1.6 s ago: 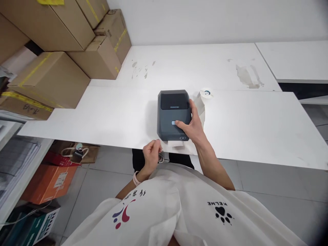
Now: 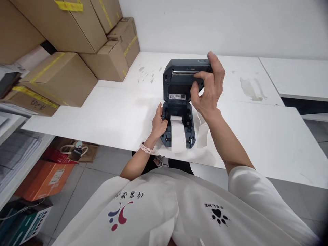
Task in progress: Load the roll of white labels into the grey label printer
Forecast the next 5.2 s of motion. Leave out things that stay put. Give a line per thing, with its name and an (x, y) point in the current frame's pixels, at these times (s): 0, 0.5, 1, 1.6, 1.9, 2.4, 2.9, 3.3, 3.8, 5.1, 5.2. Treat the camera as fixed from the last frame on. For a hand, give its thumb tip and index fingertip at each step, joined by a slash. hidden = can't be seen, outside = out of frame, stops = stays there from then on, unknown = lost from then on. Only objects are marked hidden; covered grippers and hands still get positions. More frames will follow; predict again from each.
grey label printer: (179, 109) (178, 107) (179, 104) (178, 105) (178, 105) (178, 105) (178, 105) (178, 104) (179, 97) (178, 103) (178, 103)
thin, nearly used-up label roll: (176, 120) (176, 120) (176, 121) (229, 116) (232, 126) (223, 125) (215, 124) stops
thick roll of white labels: (210, 106) (210, 106) (210, 106) (210, 106) (210, 106) (210, 106) (210, 106) (209, 102) (175, 115) (176, 117) (176, 117)
right hand: (187, 87)/(188, 73) (187, 77)/(187, 62) (173, 123)/(171, 122) (228, 121)/(225, 109) (235, 128)/(233, 121) unknown

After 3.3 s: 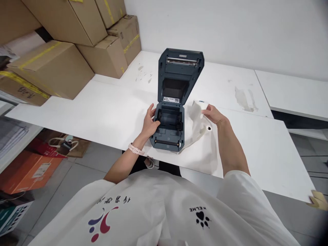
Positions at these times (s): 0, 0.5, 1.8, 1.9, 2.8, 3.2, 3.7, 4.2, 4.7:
grey label printer: (171, 107) (172, 100) (170, 106) (171, 106) (169, 123) (169, 124) (170, 123) (169, 124) (169, 127)
thick roll of white labels: (201, 108) (166, 118) (167, 120) (167, 120) hidden hidden hidden hidden hidden
left hand: (159, 124)/(154, 105) (159, 123)/(153, 105) (163, 130)/(155, 119) (163, 135)/(154, 122) (156, 130)/(149, 119) (158, 134)/(155, 123) (159, 136)/(159, 122) (151, 140)/(148, 133) (165, 155)/(162, 164)
right hand: (198, 112)/(197, 107) (172, 125)/(167, 113) (163, 145)/(159, 138) (174, 134)/(171, 129) (177, 134)/(186, 118) (175, 135)/(183, 123) (173, 139)/(174, 128) (174, 138)/(179, 127) (172, 134)/(184, 117)

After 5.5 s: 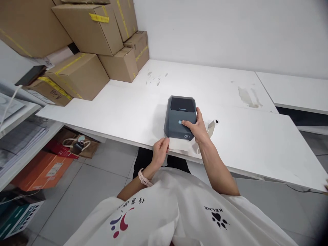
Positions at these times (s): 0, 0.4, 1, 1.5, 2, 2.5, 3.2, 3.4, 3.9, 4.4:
grey label printer: (180, 118) (180, 118) (181, 118) (181, 118) (181, 117) (181, 118) (181, 116) (182, 115) (183, 100) (182, 98)
left hand: (169, 138)/(168, 148) (165, 131)/(162, 123) (166, 131)/(163, 124) (166, 131)/(163, 123) (168, 131)/(163, 122) (167, 130)/(164, 122) (161, 129)/(163, 121) (160, 128)/(164, 120) (172, 115)/(166, 108) (169, 117)/(171, 109)
right hand: (182, 121)/(197, 107) (182, 121)/(196, 107) (182, 121)/(196, 107) (182, 121)/(196, 107) (182, 120)/(196, 106) (182, 121)/(196, 106) (195, 114)/(196, 107) (199, 114)/(198, 107) (223, 48)/(200, 53) (178, 111)/(176, 105)

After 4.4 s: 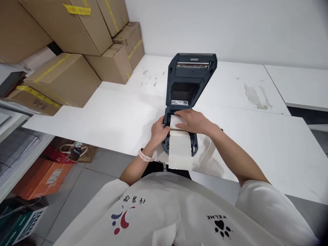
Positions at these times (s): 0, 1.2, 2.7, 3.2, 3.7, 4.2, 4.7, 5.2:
grey label printer: (182, 106) (181, 112) (180, 110) (181, 110) (180, 113) (182, 129) stops
thin, nearly used-up label roll: (218, 132) (218, 132) (177, 126) stops
thick roll of white labels: (178, 122) (215, 109) stops
left hand: (167, 128)/(170, 117) (166, 128)/(168, 115) (171, 127)/(166, 114) (172, 127)/(166, 114) (179, 144)/(162, 125) (157, 134)/(156, 124) (176, 137)/(162, 120) (177, 137)/(165, 120)
right hand: (177, 122)/(175, 114) (220, 127)/(224, 114) (182, 149)/(176, 144) (178, 150)/(174, 145) (233, 86)/(235, 73) (201, 126)/(193, 117) (188, 139)/(196, 120) (187, 137)/(198, 117)

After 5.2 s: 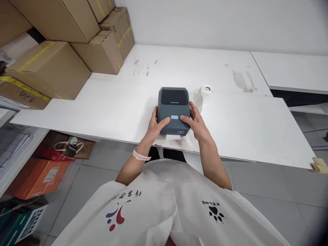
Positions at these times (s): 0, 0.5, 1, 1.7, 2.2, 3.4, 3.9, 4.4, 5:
grey label printer: (174, 111) (174, 110) (173, 110) (174, 109) (174, 97) (173, 95) (173, 96) (173, 95) (174, 92)
thin, nearly used-up label roll: (171, 109) (171, 109) (171, 109) (171, 109) (171, 109) (216, 102) (202, 99) stops
thick roll of white labels: (206, 92) (206, 92) (206, 92) (206, 92) (206, 92) (206, 92) (206, 92) (191, 88) (170, 105)
left hand: (170, 115)/(158, 104) (173, 141)/(175, 149) (178, 135)/(179, 143) (159, 130)/(162, 145) (166, 109)/(160, 100) (160, 111)/(158, 99) (160, 112)/(156, 98) (160, 111)/(158, 98) (160, 112)/(160, 99)
right hand: (179, 115)/(189, 99) (174, 115)/(191, 98) (174, 114)/(190, 97) (180, 113)/(192, 95) (204, 57)/(211, 41) (215, 113)/(216, 99) (209, 101)/(214, 87) (181, 102)/(177, 89) (166, 112)/(163, 99)

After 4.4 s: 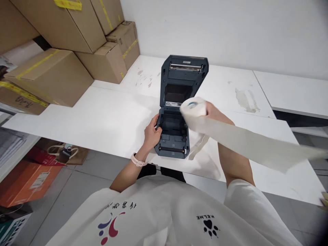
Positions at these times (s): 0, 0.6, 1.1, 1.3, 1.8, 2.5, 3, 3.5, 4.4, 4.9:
grey label printer: (175, 113) (176, 110) (175, 111) (174, 111) (175, 114) (174, 130) stops
thick roll of white labels: (194, 112) (170, 124) (173, 123) stops
left hand: (159, 129)/(159, 114) (159, 129)/(161, 115) (161, 126)/(161, 115) (164, 128)/(160, 117) (168, 150)/(154, 133) (163, 141)/(153, 128) (163, 145)/(159, 130) (169, 164)/(162, 176) (157, 155)/(153, 170) (153, 148)/(154, 132)
right hand: (183, 125)/(179, 110) (166, 131)/(164, 116) (168, 157)/(162, 144) (169, 158)/(162, 146) (226, 47)/(201, 50) (181, 141)/(191, 127) (181, 144)/(186, 131) (182, 145)/(187, 132) (180, 140)/(192, 125) (192, 149)/(194, 133)

